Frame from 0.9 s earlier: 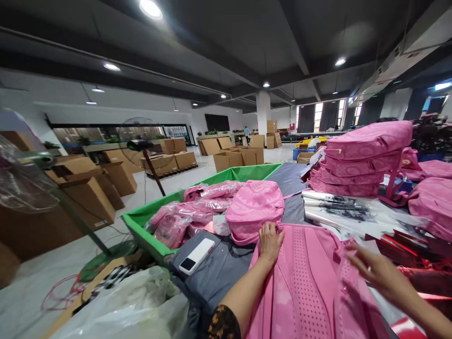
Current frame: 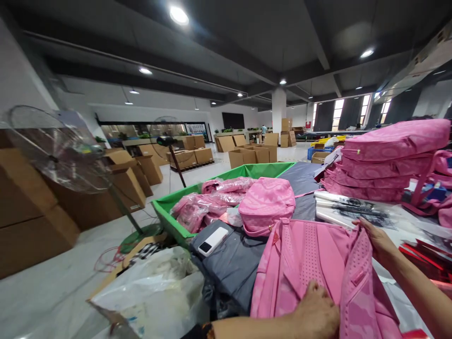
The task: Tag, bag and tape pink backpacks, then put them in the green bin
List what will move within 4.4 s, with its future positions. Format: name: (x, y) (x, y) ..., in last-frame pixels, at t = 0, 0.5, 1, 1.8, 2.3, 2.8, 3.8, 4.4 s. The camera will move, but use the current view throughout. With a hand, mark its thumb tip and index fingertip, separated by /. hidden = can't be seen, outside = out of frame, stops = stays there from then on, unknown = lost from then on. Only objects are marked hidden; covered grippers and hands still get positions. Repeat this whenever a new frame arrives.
pink backpack: (318, 282) (310, 267) (314, 289) (319, 301) (318, 283) (316, 276) (323, 292) (329, 324)
left hand: (338, 337)/(329, 324) (301, 266)/(296, 250) (302, 244)/(301, 235) (318, 254)/(313, 233) (328, 277)/(322, 253) (338, 285)/(327, 257) (330, 261)/(321, 243) outside/(331, 337)
right hand: (355, 217)/(353, 230) (320, 229)/(321, 226) (326, 250)/(323, 239) (325, 243)/(322, 242) (336, 238)/(329, 230) (305, 225)/(311, 225) (300, 224)/(298, 221) (324, 275)/(320, 263)

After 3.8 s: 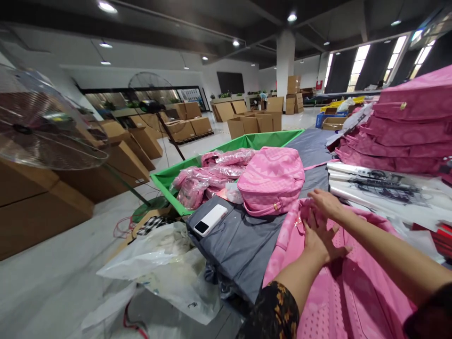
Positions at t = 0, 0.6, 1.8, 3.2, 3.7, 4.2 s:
pink backpack: (339, 278) (348, 319) (346, 315) (332, 248) (334, 248) (338, 284)
clear plastic bag: hidden hidden hidden (384, 189) (389, 199) (399, 219)
left hand: (351, 246)/(337, 222) outside outside/(359, 314) (342, 276)/(349, 251) (359, 292)/(350, 249) (348, 250)/(345, 244)
right hand: (313, 201)/(310, 197) (341, 261)/(335, 246) (338, 301)/(326, 290) (361, 196)/(368, 205) unknown

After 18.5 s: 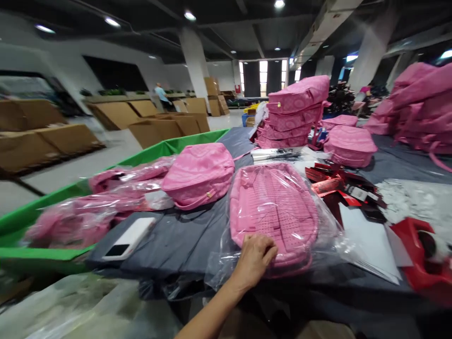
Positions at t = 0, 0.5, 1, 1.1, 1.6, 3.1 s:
piece of clear tape: hidden outside (401, 281) (394, 282) (287, 234) hidden
left hand: (274, 246)/(275, 256) (277, 247)/(273, 258) (277, 248)/(275, 259) (277, 249)/(275, 259) (277, 249)/(277, 255) (249, 252)/(246, 253)

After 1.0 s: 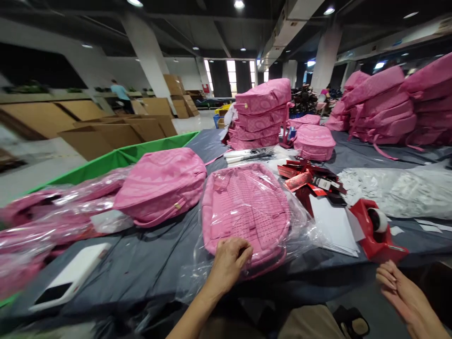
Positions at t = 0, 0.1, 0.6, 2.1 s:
piece of clear tape: (356, 253) (351, 255) (263, 232) hidden
left hand: (253, 247)/(252, 258) (253, 248)/(252, 258) (253, 248)/(254, 254) (224, 257)/(223, 259)
right hand: (377, 259)/(388, 273) (358, 255)/(367, 270) (271, 236)/(272, 230) (405, 241)/(404, 250)

